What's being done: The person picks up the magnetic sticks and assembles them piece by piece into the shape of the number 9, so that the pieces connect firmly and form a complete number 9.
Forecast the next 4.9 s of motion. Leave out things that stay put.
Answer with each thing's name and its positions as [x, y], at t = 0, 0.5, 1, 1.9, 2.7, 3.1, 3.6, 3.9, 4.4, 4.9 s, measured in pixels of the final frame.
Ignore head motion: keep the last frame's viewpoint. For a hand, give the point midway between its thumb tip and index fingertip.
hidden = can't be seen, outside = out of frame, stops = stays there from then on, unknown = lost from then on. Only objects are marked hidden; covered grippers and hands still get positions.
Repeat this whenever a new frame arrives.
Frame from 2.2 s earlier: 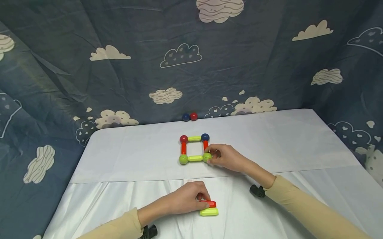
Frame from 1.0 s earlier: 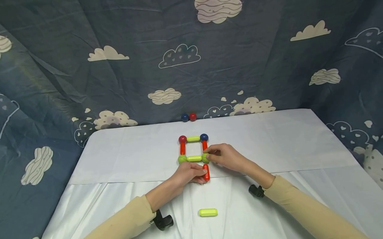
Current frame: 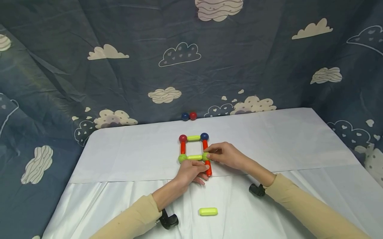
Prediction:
blue magnetic ball: [185, 116] [185, 116] [185, 116] [185, 117] [182, 110] [196, 127] [204, 174] [208, 181] [211, 180] [211, 180]
left hand: [214, 167] [213, 167] [187, 133] [192, 116] [189, 111] [202, 129] [210, 175] [214, 182] stops

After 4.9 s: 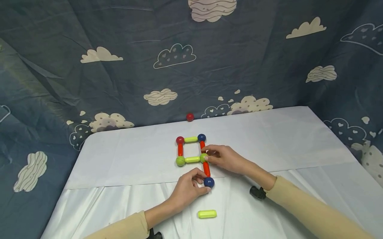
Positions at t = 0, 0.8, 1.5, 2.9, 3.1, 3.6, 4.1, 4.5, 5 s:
lime green magnetic stick: [207, 214] [207, 214] [205, 209] [195, 185] stops
left hand: [214, 183] [212, 183] [209, 210] [199, 173] [195, 151] [192, 118] [197, 116] [197, 118] [193, 117]
right hand: [208, 156] [214, 183] stops

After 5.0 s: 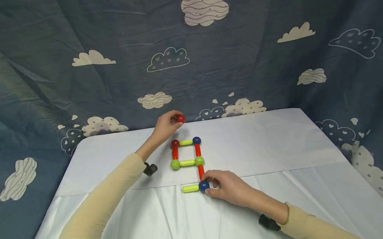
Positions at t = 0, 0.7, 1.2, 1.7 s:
red magnetic ball: [181, 119] [174, 183] [174, 190] [174, 190]
left hand: [188, 120] [182, 183] [183, 189] [183, 189]
right hand: [209, 187] [209, 186] [207, 183] [195, 188]

